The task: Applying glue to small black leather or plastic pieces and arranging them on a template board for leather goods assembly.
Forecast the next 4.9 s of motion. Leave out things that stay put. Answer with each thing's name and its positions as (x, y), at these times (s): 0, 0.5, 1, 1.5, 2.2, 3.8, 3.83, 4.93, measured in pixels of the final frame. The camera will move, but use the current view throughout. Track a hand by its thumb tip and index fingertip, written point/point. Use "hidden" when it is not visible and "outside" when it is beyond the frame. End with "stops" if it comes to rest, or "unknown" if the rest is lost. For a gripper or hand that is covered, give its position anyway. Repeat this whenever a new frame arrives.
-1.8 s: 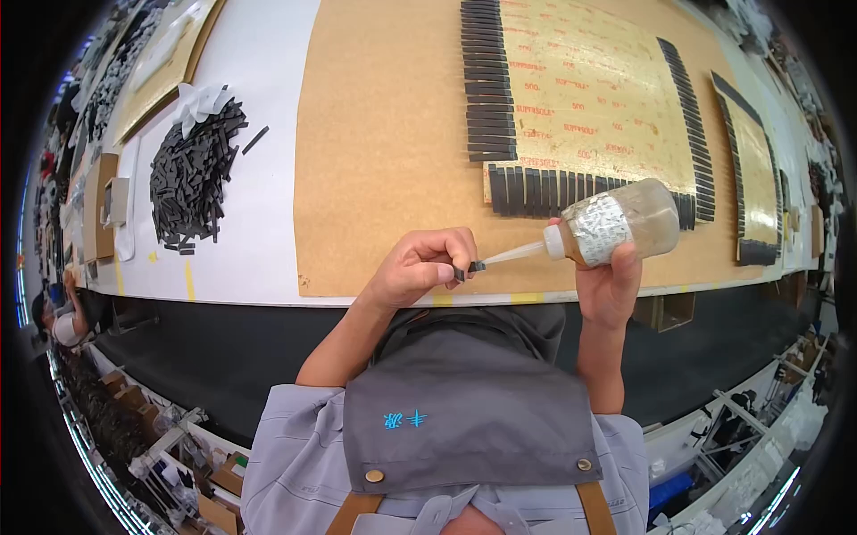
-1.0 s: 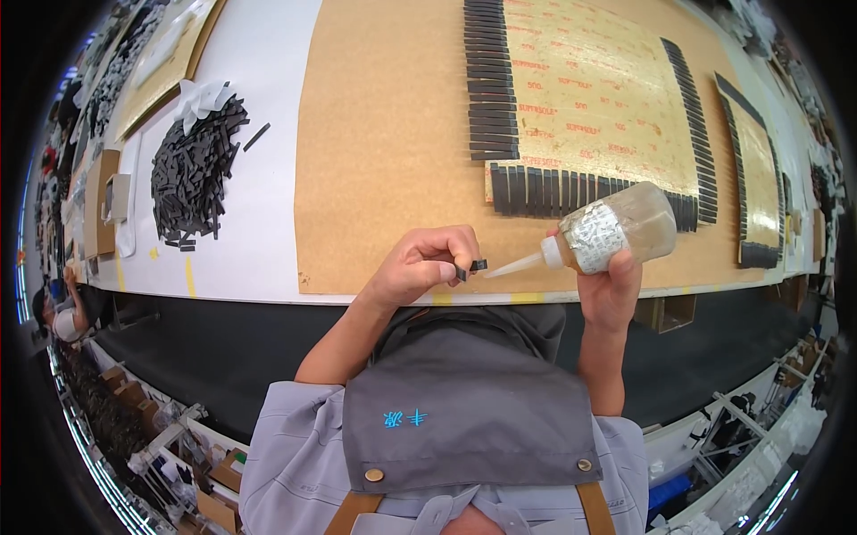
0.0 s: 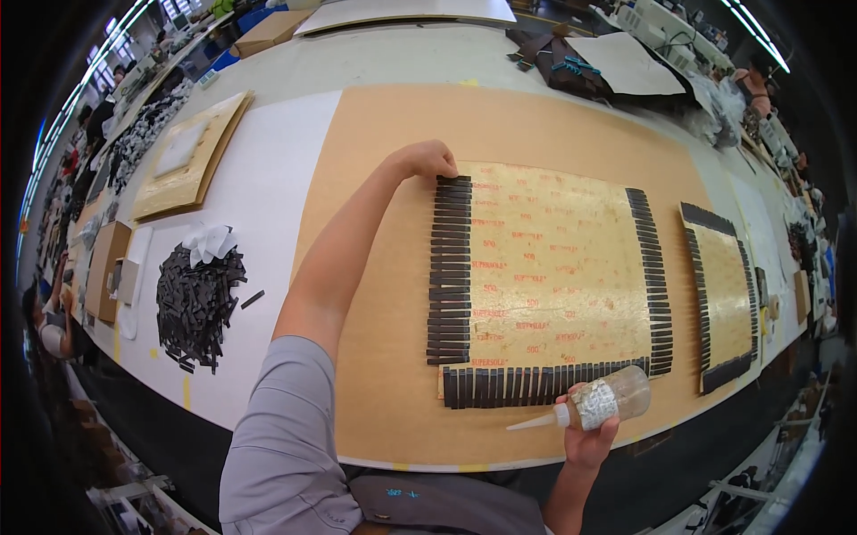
clear glue bottle with nozzle: (604, 400) (602, 405) (576, 415) (568, 420) hidden (538, 420) (539, 419) (549, 419)
small black strip: (252, 300) (252, 300) (261, 305) (358, 397) (422, 447) (423, 453) (423, 452) (418, 442)
left hand: (452, 174)/(448, 177) (389, 172)/(386, 176) (263, 304)/(262, 301) (366, 386)/(371, 385) (414, 447)/(415, 450) (416, 452)/(419, 454) (415, 451)/(419, 454) (412, 440)/(418, 438)
right hand: (620, 422)/(595, 380) (618, 429)/(593, 383) (591, 442)/(571, 387) (588, 449)/(569, 392) unknown

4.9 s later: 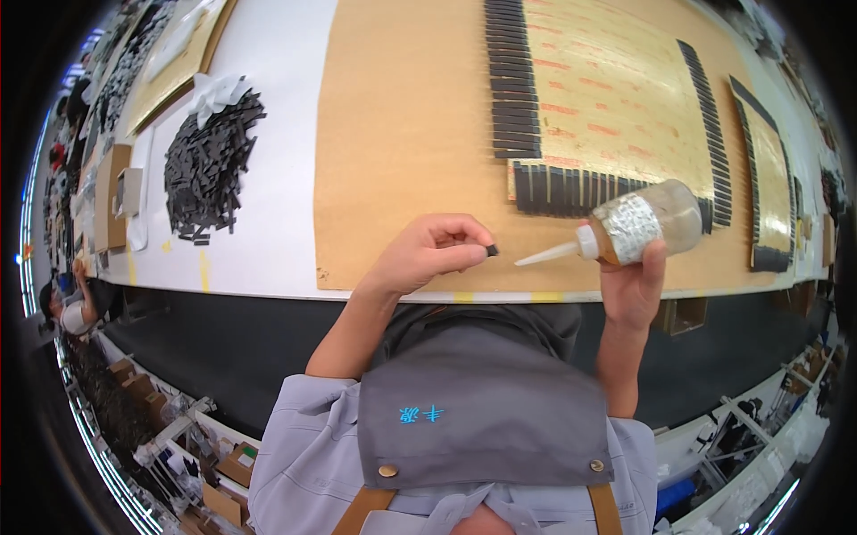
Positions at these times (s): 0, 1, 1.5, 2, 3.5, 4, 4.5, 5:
clear glue bottle with nozzle: (641, 223) (623, 225) (621, 223) (629, 227) (695, 217) (687, 215) (679, 207) (684, 236)
small black strip: (490, 250) (487, 269) (486, 266) (485, 271) outside stops
left hand: (480, 253)/(486, 251) (467, 272)/(471, 274) (469, 269)/(472, 271) (463, 276)/(470, 275) outside outside (298, 120)/(296, 124) (269, 155)/(272, 150)
right hand: (667, 248)/(636, 199) (648, 249)/(616, 198) (642, 247)/(609, 197) (646, 250)/(620, 201) (716, 242)/(690, 196) (708, 238)/(679, 194) (698, 233)/(668, 183) (706, 266)/(682, 208)

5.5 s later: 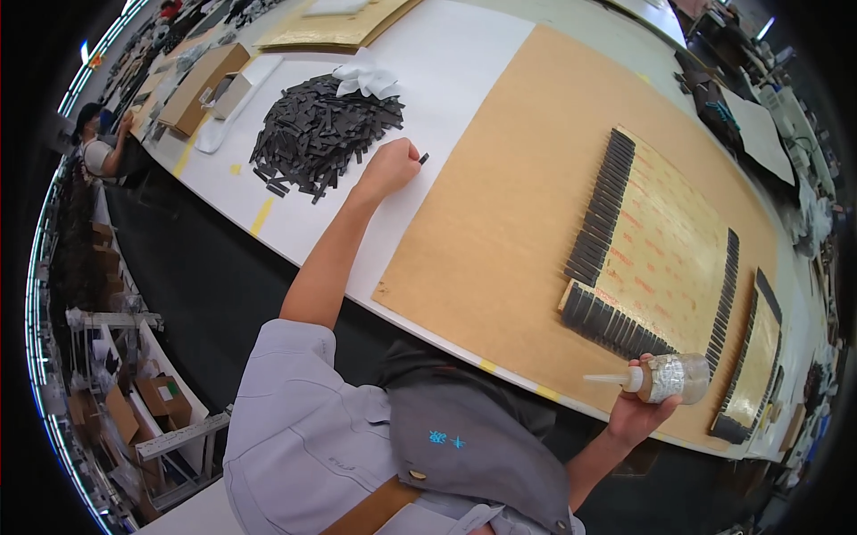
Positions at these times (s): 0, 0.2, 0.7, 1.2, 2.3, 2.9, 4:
clear glue bottle with nozzle: (669, 379) (669, 375) (661, 372) (658, 363) (644, 358) stops
small black strip: (422, 159) (448, 196) (510, 265) (531, 315) (538, 351) stops
left hand: (413, 163)/(410, 159) (446, 198)/(447, 195) (505, 268)/(511, 269) (533, 317)/(534, 316) (532, 349)/(527, 353) stops
right hand: (680, 404)/(675, 357) (680, 403)/(676, 354) (674, 400)/(668, 349) (673, 387)/(662, 342) (650, 376)/(645, 337) stops

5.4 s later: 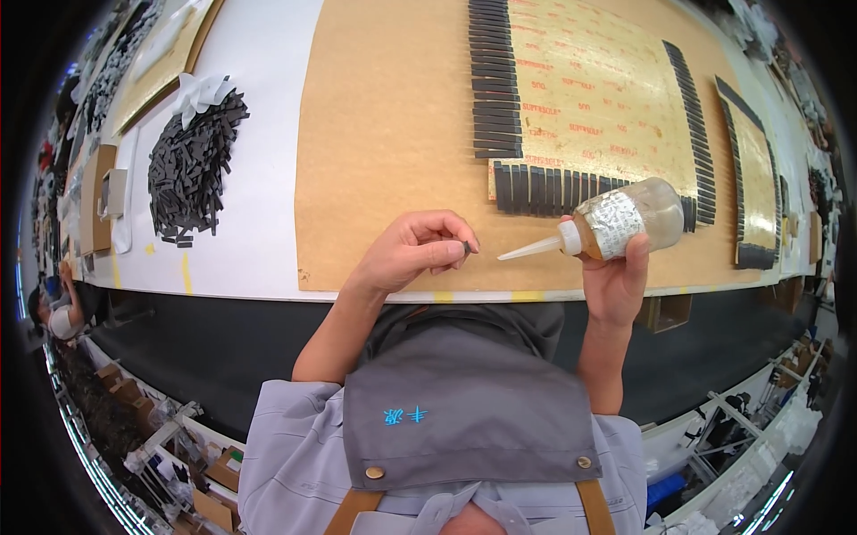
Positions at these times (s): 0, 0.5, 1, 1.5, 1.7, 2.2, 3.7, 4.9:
clear glue bottle with nozzle: (624, 221) (613, 220) (608, 222) (611, 228) (615, 225) (614, 228) (677, 221) (657, 205)
small black strip: (466, 247) (471, 260) (471, 260) (471, 260) (471, 265) (469, 268) outside outside
left hand: (461, 249)/(469, 249) (454, 264)/(459, 266) unknown
right hand: (651, 241)/(619, 195) (639, 243)/(609, 194) (631, 246)/(601, 196) (631, 251)/(601, 201) (639, 249)/(609, 199) (633, 252)/(604, 205) (696, 245)/(669, 201) (680, 233)/(646, 178)

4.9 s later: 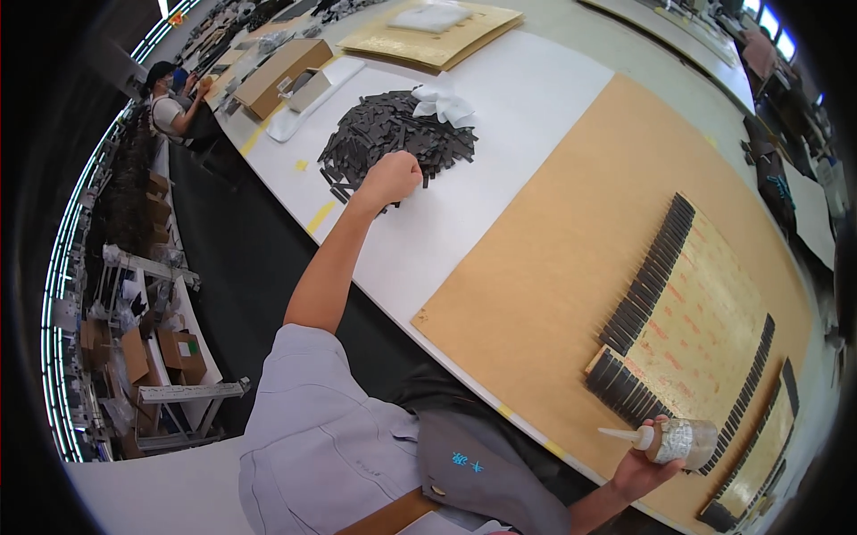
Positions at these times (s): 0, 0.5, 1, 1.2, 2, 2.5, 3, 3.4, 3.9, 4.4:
clear glue bottle with nozzle: (679, 441) (675, 451) (669, 453) (669, 447) (659, 437) (653, 434) (651, 433) (655, 436) stops
small black strip: hidden (409, 205) (517, 274) (515, 280) (556, 407) (555, 410) (554, 409) (555, 408) (557, 404) (561, 397)
left hand: (415, 175)/(414, 178) (403, 207)/(399, 204) (513, 276)/(513, 267) (506, 281)/(503, 274) (549, 401)/(543, 405) (550, 405)/(545, 409) (549, 405)/(544, 409) (550, 403)/(545, 407) (550, 400)/(544, 405) (552, 394)/(550, 396)
right hand: (680, 467)/(685, 419) (678, 476)/(684, 430) (671, 482)/(681, 432) (673, 476)/(680, 427) (664, 457)/(670, 418) (657, 453)/(661, 416) (653, 452)/(657, 415) (655, 456)/(662, 418) (654, 455)/(658, 418) (667, 467)/(665, 420)

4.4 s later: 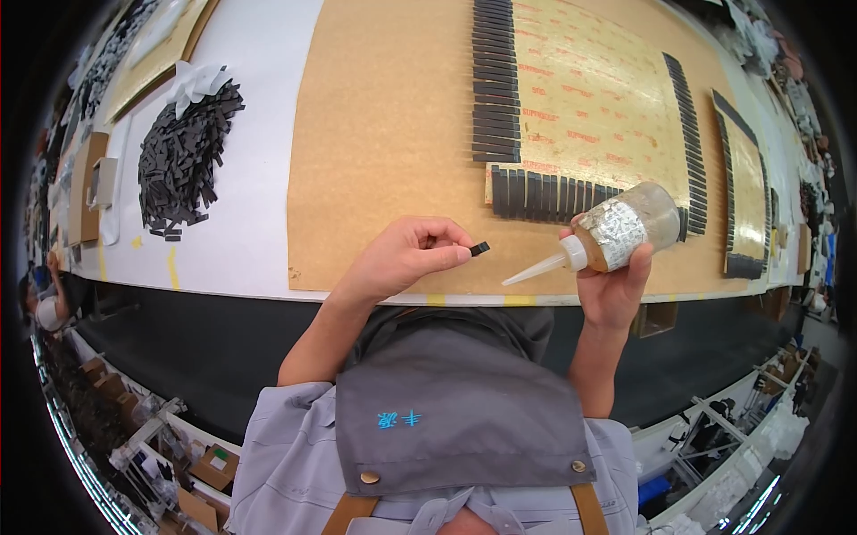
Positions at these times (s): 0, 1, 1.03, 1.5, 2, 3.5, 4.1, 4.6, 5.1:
clear glue bottle with nozzle: (621, 229) (605, 228) (605, 229) (605, 232) (609, 230) (690, 257) (689, 247) (690, 243) (674, 240)
small black strip: (478, 249) (469, 268) (469, 268) (469, 265) (471, 268) outside outside stops
left hand: (464, 253)/(466, 255) (452, 275)/(451, 272) (452, 275)/(451, 273) (450, 274)/(450, 272) (454, 274)/(453, 274) outside outside outside outside
right hand: (656, 252)/(616, 200) (627, 253)/(597, 201) (627, 253)/(597, 202) (626, 259)/(593, 208) (631, 255)/(604, 206) (703, 284)/(682, 234) (705, 271)/(680, 227) (706, 267)/(679, 222) (692, 272)/(660, 225)

